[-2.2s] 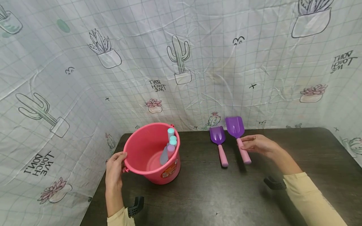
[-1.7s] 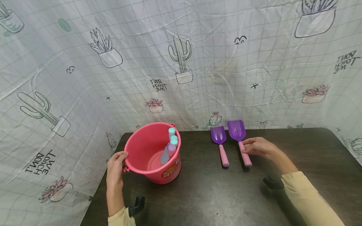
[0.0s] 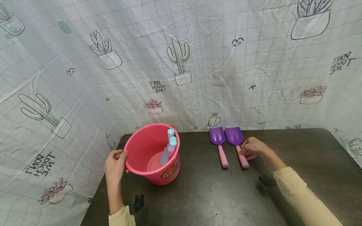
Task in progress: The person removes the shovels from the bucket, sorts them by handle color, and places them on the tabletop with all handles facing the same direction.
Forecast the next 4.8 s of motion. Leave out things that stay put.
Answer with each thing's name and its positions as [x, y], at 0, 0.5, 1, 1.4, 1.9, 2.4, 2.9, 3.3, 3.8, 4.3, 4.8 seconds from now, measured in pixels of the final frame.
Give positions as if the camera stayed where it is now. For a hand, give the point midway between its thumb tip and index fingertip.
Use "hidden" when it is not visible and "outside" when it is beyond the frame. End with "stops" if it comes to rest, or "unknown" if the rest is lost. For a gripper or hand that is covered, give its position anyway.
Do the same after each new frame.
right hand: [247, 152] [248, 146] [246, 141] [243, 139] [238, 138] [233, 134] [227, 133] [218, 131] [197, 132] [179, 132] [180, 133]

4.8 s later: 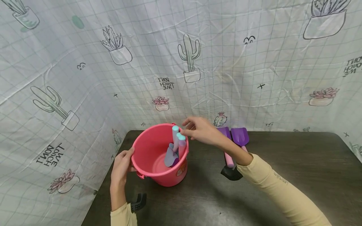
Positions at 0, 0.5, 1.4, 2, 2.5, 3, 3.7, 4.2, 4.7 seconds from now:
purple shovel with pink handle: [181, 151] [181, 151] [184, 148] [182, 147] [180, 147] [179, 150] [178, 147] [172, 147] [171, 142]
left hand: [141, 150] [142, 149] [148, 150] stops
right hand: [187, 129] [190, 131] [193, 131] [187, 129] [182, 130] [179, 132] [179, 130] [179, 131] [182, 131]

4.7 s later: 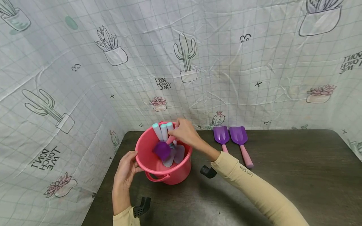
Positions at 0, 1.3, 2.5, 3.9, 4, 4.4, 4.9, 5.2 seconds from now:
purple shovel with pink handle: [169, 143] [168, 136] [194, 115] [223, 114] [224, 114] [230, 114] [236, 115] [239, 117]
right hand: [180, 131] [193, 129] [205, 122] [234, 121] [236, 122] [243, 122] [249, 123] [251, 125]

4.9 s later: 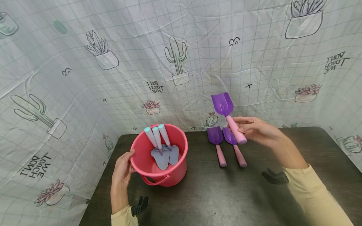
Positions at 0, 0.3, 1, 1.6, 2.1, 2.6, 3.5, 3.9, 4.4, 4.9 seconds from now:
purple shovel with pink handle: [228, 117] [231, 118] [237, 123] [245, 127] [249, 129] [254, 132] [257, 138] [257, 141] stops
right hand: [240, 125] [243, 126] [248, 131] [256, 135] [259, 137] [264, 140] [266, 145] [268, 148] stops

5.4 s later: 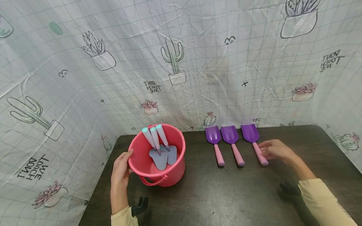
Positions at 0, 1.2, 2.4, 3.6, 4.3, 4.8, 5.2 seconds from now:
purple shovel with pink handle: [255, 143] [243, 148] stops
right hand: [265, 150] [267, 143] [255, 137] [238, 127] [228, 125] [218, 124] [211, 127]

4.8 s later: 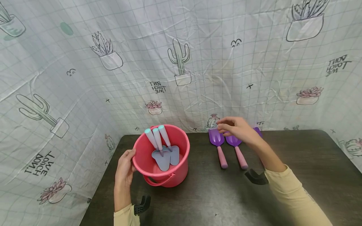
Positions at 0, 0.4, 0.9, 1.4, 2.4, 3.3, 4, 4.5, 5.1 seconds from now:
right hand: [223, 125] [216, 128] [207, 131] [197, 134] [182, 134] [175, 132] [171, 133] [169, 133] [168, 134]

